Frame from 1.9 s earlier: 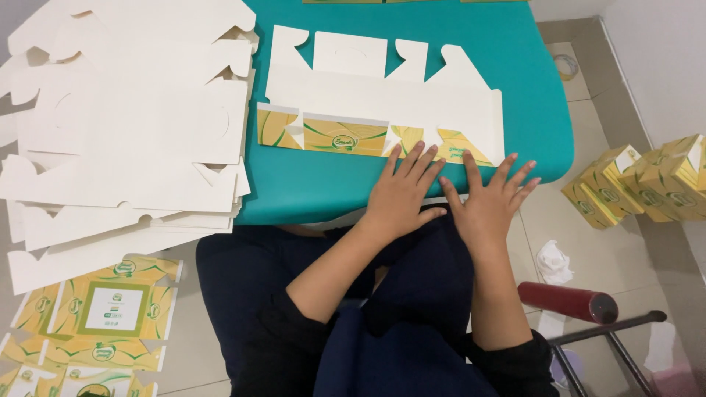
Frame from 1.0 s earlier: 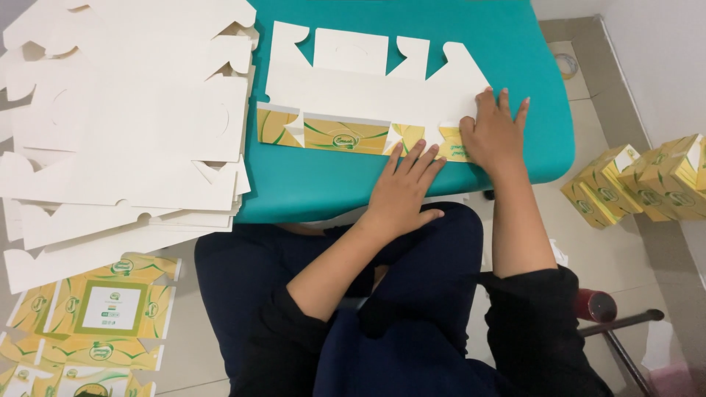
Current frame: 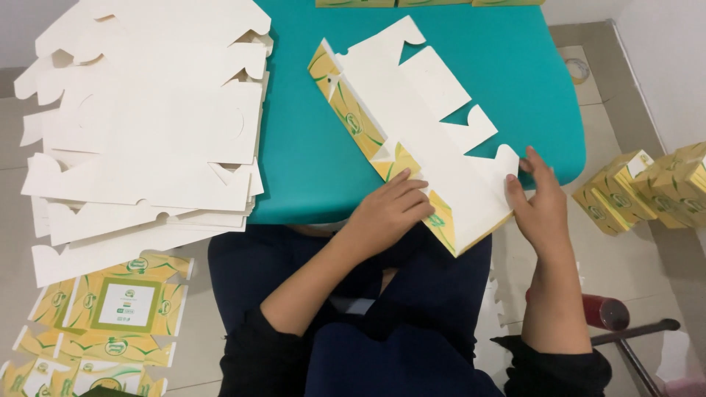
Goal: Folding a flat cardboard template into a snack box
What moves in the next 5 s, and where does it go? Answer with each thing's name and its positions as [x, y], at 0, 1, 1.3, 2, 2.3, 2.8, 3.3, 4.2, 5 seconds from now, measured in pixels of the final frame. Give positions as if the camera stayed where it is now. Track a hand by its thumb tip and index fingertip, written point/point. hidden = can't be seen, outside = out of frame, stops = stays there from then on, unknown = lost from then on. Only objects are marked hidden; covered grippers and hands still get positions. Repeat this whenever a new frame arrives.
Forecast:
yellow and white cardboard snack box template: [410, 132] [400, 115] [403, 129] [399, 141] [394, 136] [394, 137] [397, 143] [393, 141] [401, 140]
left hand: [430, 207]/[429, 210] [394, 199]/[401, 191] [386, 209]/[397, 201] [377, 214]/[380, 185] [380, 206]/[392, 179] [379, 219]/[395, 182] [376, 214]/[396, 182] [377, 218]/[396, 180] [377, 210]/[393, 179]
right hand: [511, 180]/[528, 153] [422, 182]/[434, 182] [460, 187]/[450, 174] [486, 175]/[474, 138] [424, 178]/[420, 145] [395, 163]/[398, 138] [484, 145]/[459, 123] [408, 85]/[405, 76] [451, 41]/[461, 29]

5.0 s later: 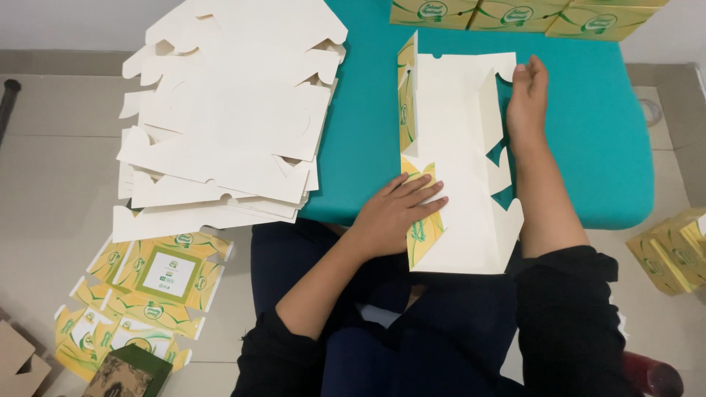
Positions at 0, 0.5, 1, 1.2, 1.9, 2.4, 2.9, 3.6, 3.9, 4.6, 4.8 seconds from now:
yellow and white cardboard snack box template: [457, 161] [448, 161] [456, 164] [474, 154] [484, 118] [478, 116] [463, 108] [476, 96] [478, 98] [475, 97] [471, 98]
left hand: [425, 226]/[446, 198] [420, 227]/[443, 199] [411, 221]/[436, 189] [402, 232]/[385, 169] [397, 161]/[397, 157] [386, 152]/[391, 146] [453, 179]/[455, 169] [496, 129]/[507, 113] [498, 135]/[513, 119] [495, 135]/[504, 122] [496, 135]/[504, 123]
right hand: [522, 69]/[533, 59] [481, 67]/[476, 54] [473, 87]/[474, 78] [534, 88]/[536, 79] [570, 117]/[570, 101] [556, 135]/[550, 107] [517, 126]/[519, 108] [545, 139]/[550, 108] [583, 151]/[595, 135] [557, 130]/[545, 126] [548, 130]/[535, 123]

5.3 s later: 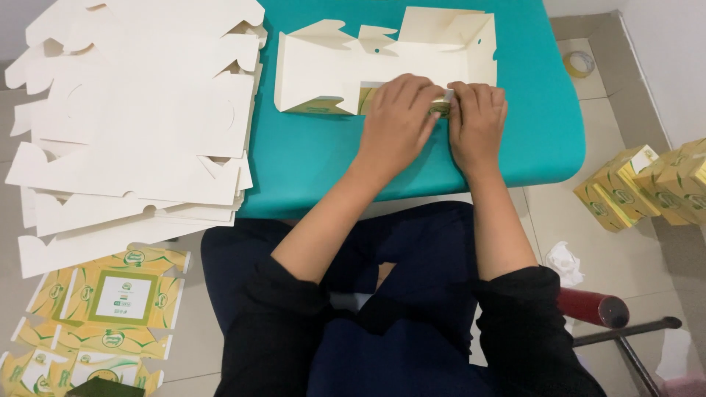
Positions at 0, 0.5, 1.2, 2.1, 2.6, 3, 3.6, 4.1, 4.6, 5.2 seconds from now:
yellow and white cardboard snack box template: [388, 66] [394, 64] [412, 56] [415, 55] [418, 57] [439, 61] [429, 78] [450, 48] [439, 59] [455, 59]
left hand: [433, 116]/[440, 90] [372, 102]/[367, 100] [430, 92]/[431, 76] [435, 96]/[440, 87] [577, 319]/[597, 304] [539, 282]/[564, 263] [527, 248]/[553, 220] [402, 101]/[404, 96] [393, 86]/[376, 85] [401, 93]/[390, 89]
right hand: [451, 97]/[450, 84] [457, 99]/[457, 76] [459, 100]/[456, 79] [457, 108]/[451, 84] [461, 103]/[454, 88] [462, 102]/[458, 87] [493, 94]/[474, 56] [451, 105]/[452, 95] [481, 94]/[481, 85] [459, 91]/[458, 82]

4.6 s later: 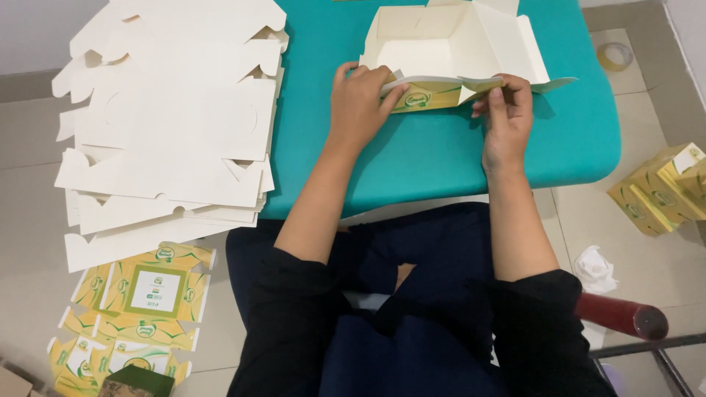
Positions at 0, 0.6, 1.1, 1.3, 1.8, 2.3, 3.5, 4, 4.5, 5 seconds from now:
yellow and white cardboard snack box template: [450, 55] [466, 55] [463, 54] [463, 55] [460, 57] [461, 56] [470, 56] [472, 56] [424, 93] [416, 82]
left hand: [404, 85]/[387, 85] [413, 91]/[401, 88] [415, 93]/[407, 90] [414, 94]/[407, 87] [366, 77]/[376, 76] [363, 78]/[377, 76] [410, 88]/[410, 87] [419, 96]/[419, 92] [352, 53]/[358, 36] [360, 64]/[358, 38]
right hand: [495, 89]/[495, 80] [472, 87]/[470, 78] [449, 97]/[445, 87] [448, 98]/[443, 86] [448, 99]/[446, 89] [453, 98]/[456, 89] [447, 103]/[449, 91] [449, 108]/[435, 84] [466, 111]/[460, 115] [466, 79]/[460, 67]

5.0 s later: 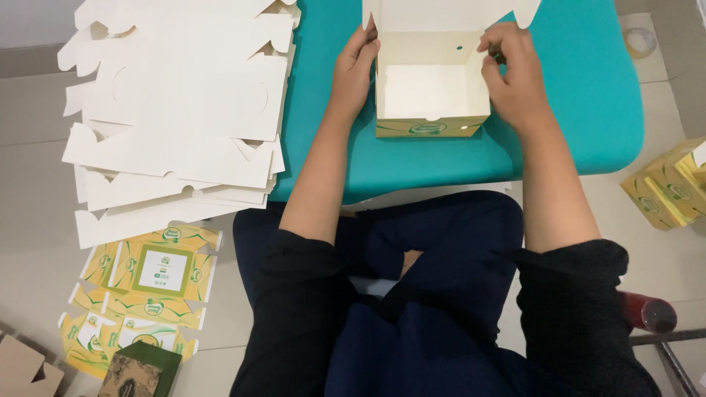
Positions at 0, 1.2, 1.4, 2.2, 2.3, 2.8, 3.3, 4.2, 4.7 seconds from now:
yellow and white cardboard snack box template: [434, 66] [445, 64] [446, 63] [446, 59] [446, 59] [445, 60] [446, 67] [459, 78] [454, 83]
left hand: [376, 45]/[375, 18] [388, 48]/[388, 14] [388, 46]/[389, 13] [383, 48]/[387, 14] [384, 47]/[387, 13] [383, 49]/[387, 13] [384, 50]/[387, 14] [402, 69]/[407, 32] [400, 65]/[402, 29]
right hand: [488, 65]/[482, 51] [516, 38]/[521, 26] [518, 44]/[522, 30] [518, 49]/[518, 34] [517, 50]/[519, 36] [508, 61]/[518, 49] [506, 69]/[520, 38] [532, 33]/[523, 20] [517, 65]/[541, 50]

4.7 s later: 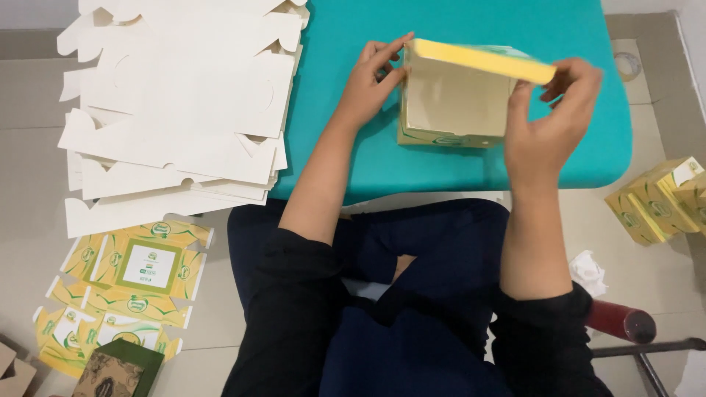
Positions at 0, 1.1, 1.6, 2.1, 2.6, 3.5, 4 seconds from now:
yellow and white cardboard snack box template: [461, 93] [466, 80] [467, 75] [466, 77] [465, 89] [463, 65] [463, 65]
left hand: [407, 72]/[412, 37] [409, 72]/[411, 40] [410, 73]/[411, 39] [408, 73]/[411, 40] [403, 70]/[409, 38] [422, 96]/[426, 45] [423, 89]/[425, 54]
right hand: [524, 78]/[550, 64] [425, 80]/[429, 87] [421, 79]/[427, 92] [422, 78]/[428, 95] [428, 108]/[433, 96] [516, 114]/[511, 56] [512, 92]/[509, 71]

